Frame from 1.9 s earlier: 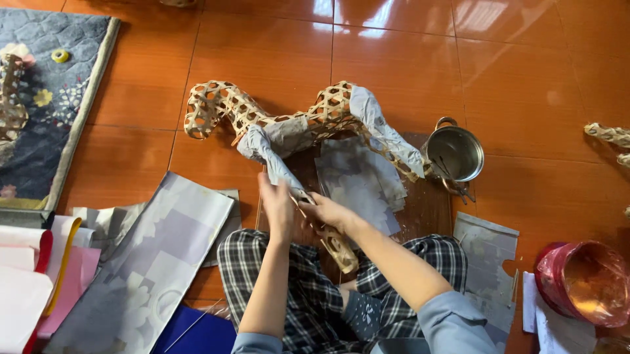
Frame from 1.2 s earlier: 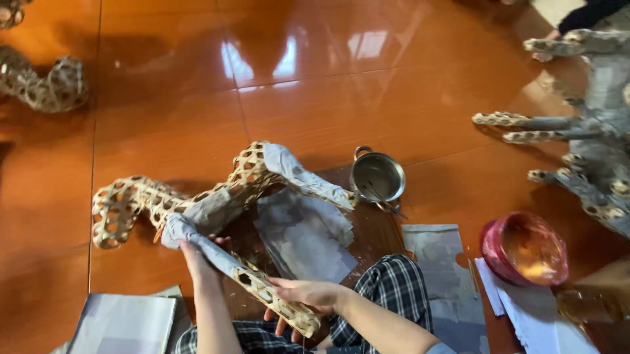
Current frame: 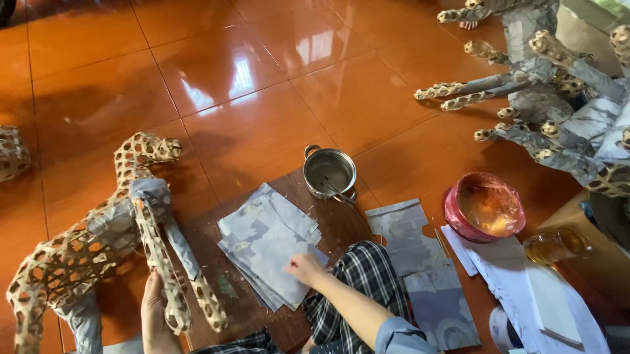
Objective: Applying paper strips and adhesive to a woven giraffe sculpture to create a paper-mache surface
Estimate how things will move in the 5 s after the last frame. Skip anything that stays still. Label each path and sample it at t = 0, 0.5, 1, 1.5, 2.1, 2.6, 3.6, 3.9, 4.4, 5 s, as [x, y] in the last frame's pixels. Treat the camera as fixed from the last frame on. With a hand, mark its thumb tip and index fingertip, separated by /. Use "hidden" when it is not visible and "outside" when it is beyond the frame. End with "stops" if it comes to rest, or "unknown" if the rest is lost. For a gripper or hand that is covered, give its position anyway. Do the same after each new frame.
long-handled glue brush: [340, 195] [340, 195] [340, 195] [340, 195] [327, 185] [337, 184] [242, 233] [246, 248] [272, 274] [272, 236]
left hand: [153, 274]/[166, 267] [195, 342]/[188, 345] outside/[274, 350] [254, 291]/[257, 299] [274, 281]/[264, 283] [259, 282]/[258, 278] [256, 281]/[258, 278] [263, 279]/[267, 278] [256, 282]/[261, 280] [258, 283]/[259, 281]
right hand: [285, 272]/[294, 272] [291, 264]/[290, 266] [316, 334]/[319, 306] [281, 300]/[288, 290] [318, 204]/[318, 206] [335, 188]/[335, 184] [269, 256]/[254, 242] [263, 281]/[260, 260] [288, 303]/[285, 282] [282, 260]/[280, 245]

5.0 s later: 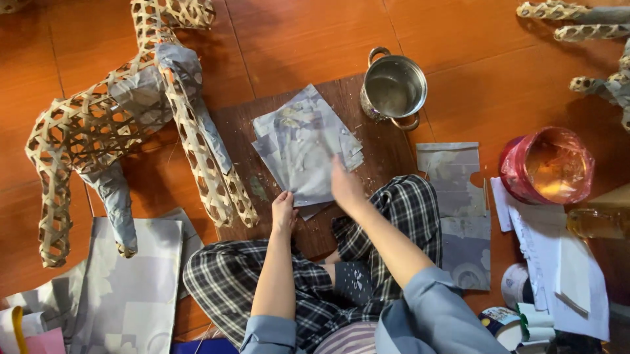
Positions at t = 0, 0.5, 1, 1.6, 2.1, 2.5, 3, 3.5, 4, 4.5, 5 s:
woven bamboo giraffe sculpture: [113, 113] [113, 113] [113, 113] [113, 113] [113, 113] [113, 113] [113, 113] [113, 113] [145, 120] [175, 135] [178, 136]
long-handled glue brush: [328, 150] [328, 173] [316, 145] [342, 171] [377, 117] [400, 100] [404, 115] stops
pale grey patterned paper sheet: [307, 159] [310, 163] [304, 163] [314, 161] [306, 165] [311, 161] [303, 166] [311, 138] [344, 196] [259, 172] [241, 155]
left hand: [291, 193]/[291, 190] [289, 193]/[290, 190] [289, 193]/[287, 191] [287, 191]/[289, 188] [282, 194]/[284, 190] [293, 193]/[295, 189] [282, 186]/[290, 180] [237, 189]/[247, 174] [231, 158]/[227, 147] [185, 192]/[224, 175] [205, 176]/[212, 176]
right hand: [332, 178]/[331, 161] [336, 211]/[333, 203] [325, 173]/[327, 160] [358, 205]/[358, 187] [382, 153]/[384, 140] [381, 140]/[385, 123] [319, 158]/[316, 156] [349, 138]/[349, 137] [368, 175]/[350, 171] [216, 100]/[225, 105] [211, 86]/[221, 88]

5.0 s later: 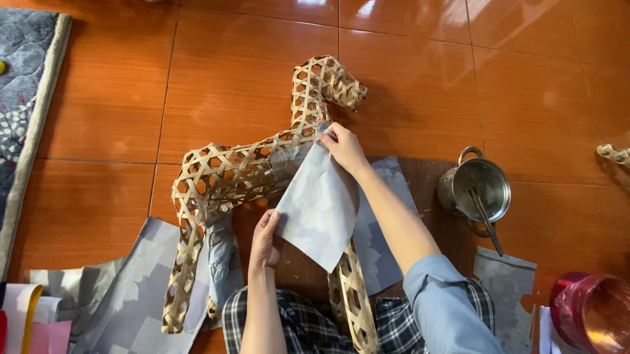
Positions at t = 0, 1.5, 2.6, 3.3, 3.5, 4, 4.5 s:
woven bamboo giraffe sculpture: [264, 167] [254, 168] [252, 168] [253, 161] [246, 162] [215, 110] [215, 110]
pale grey patterned paper sheet: [318, 206] [311, 211] [321, 180] [316, 169] [315, 176] [273, 136] [273, 136]
grey paper sheet with purple patch: [379, 241] [379, 241] [379, 241] [379, 241] [379, 241] [384, 235] [375, 226]
left hand: [275, 213]/[279, 215] [338, 171]/[315, 148] [316, 182]/[304, 174] [336, 202]/[314, 186] [323, 196]/[314, 193] [352, 267]/[342, 270] [363, 273]/[348, 281]
right hand: [318, 136]/[325, 140] [333, 199]/[348, 171] [332, 209]/[327, 192] [348, 290]/[339, 273] [346, 300]/[336, 276] [376, 242]/[371, 231] [412, 226]/[418, 205]

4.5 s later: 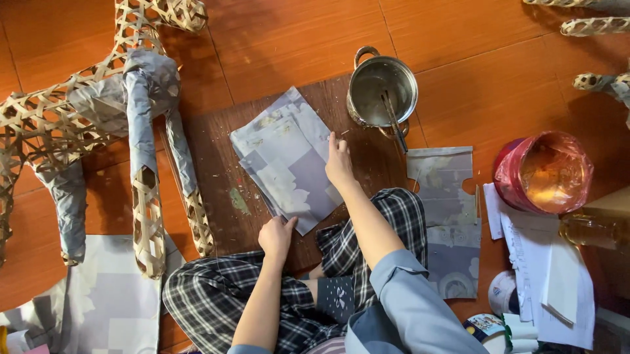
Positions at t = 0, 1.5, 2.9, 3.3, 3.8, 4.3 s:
long-handled glue brush: [394, 121] [386, 102] [283, 241] [287, 219] [299, 174] [268, 175]
grey paper sheet with purple patch: [290, 172] [300, 173] [308, 158] [293, 150] [294, 160] [287, 159]
left hand: [296, 219]/[286, 230] [280, 209]/[277, 208] [277, 196]/[281, 195] [273, 197]/[278, 195] [272, 201]/[277, 200] [267, 201]/[269, 196]
right hand: [332, 157]/[332, 135] [393, 108]/[396, 97] [305, 274]/[300, 248] [308, 258]/[306, 229] [316, 212]/[310, 185] [307, 194]/[299, 170]

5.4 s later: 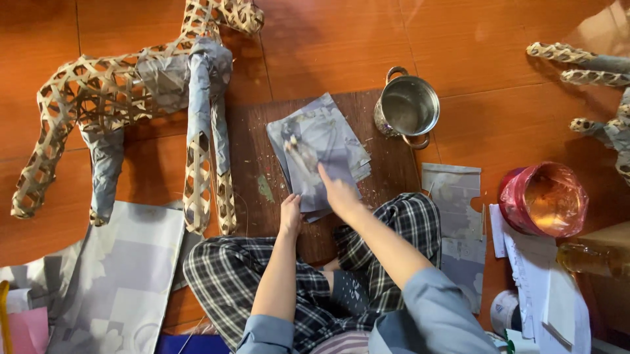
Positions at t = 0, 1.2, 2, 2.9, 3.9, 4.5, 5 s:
woven bamboo giraffe sculpture: [138, 87] [138, 87] [138, 87] [138, 87] [272, 99] [273, 108] [273, 108]
long-handled glue brush: [307, 159] [349, 176] [423, 135] stops
pale grey patterned paper sheet: [199, 96] [199, 96] [199, 96] [199, 96] [345, 76] [345, 86] [345, 86]
grey paper sheet with purple patch: [317, 165] [325, 160] [329, 160] [348, 141] [424, 253] [284, 209] [289, 209]
left hand: [301, 193]/[302, 190] [304, 189]/[308, 189] [309, 189]/[312, 189] [18, 207]/[36, 203] [307, 217]/[311, 213] [245, 217]/[250, 208] [258, 213]/[254, 205]
right hand: [334, 188]/[321, 166] [364, 212]/[361, 190] [374, 174]/[379, 143] [390, 126]/[389, 123] [437, 204]/[421, 199] [257, 155]/[237, 131] [254, 151]/[241, 131]

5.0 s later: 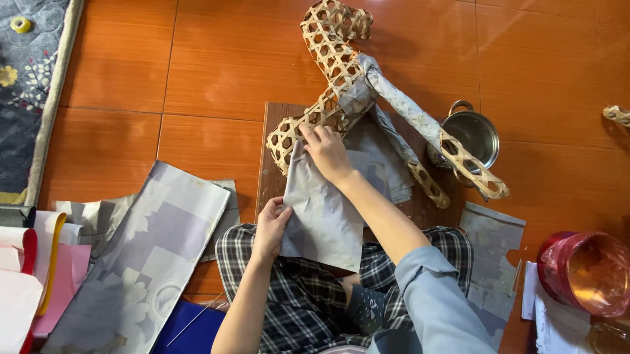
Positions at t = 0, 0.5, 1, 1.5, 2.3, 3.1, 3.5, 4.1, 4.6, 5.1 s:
woven bamboo giraffe sculpture: [330, 113] [330, 113] [343, 119] [353, 123] [367, 132] [309, 117] [304, 122] [311, 126] [323, 129] [317, 134]
pale grey patterned paper sheet: [406, 108] [406, 108] [414, 111] [418, 114] [430, 121] [369, 93] [372, 96] [379, 96] [387, 100] [379, 105]
grey paper sheet with purple patch: [321, 211] [317, 218] [311, 199] [318, 191] [332, 206] [315, 200] [312, 204] [312, 198] [317, 202] [312, 205]
left hand: [291, 208]/[289, 199] [290, 208]/[283, 193] [325, 204]/[305, 188] [326, 187]/[297, 188] [338, 200]/[325, 187] [324, 193]/[306, 186] [326, 201]/[303, 189] [313, 194]/[312, 195] [326, 200]/[334, 203] [319, 198]/[329, 191]
right hand: [302, 149]/[296, 128] [298, 179]/[303, 153] [298, 181]/[306, 152] [318, 177]/[313, 177] [339, 265]/[351, 229] [341, 255]/[359, 221] [330, 207]/[335, 195] [329, 205]/[328, 203] [328, 229]/[337, 215] [303, 231]/[327, 199]

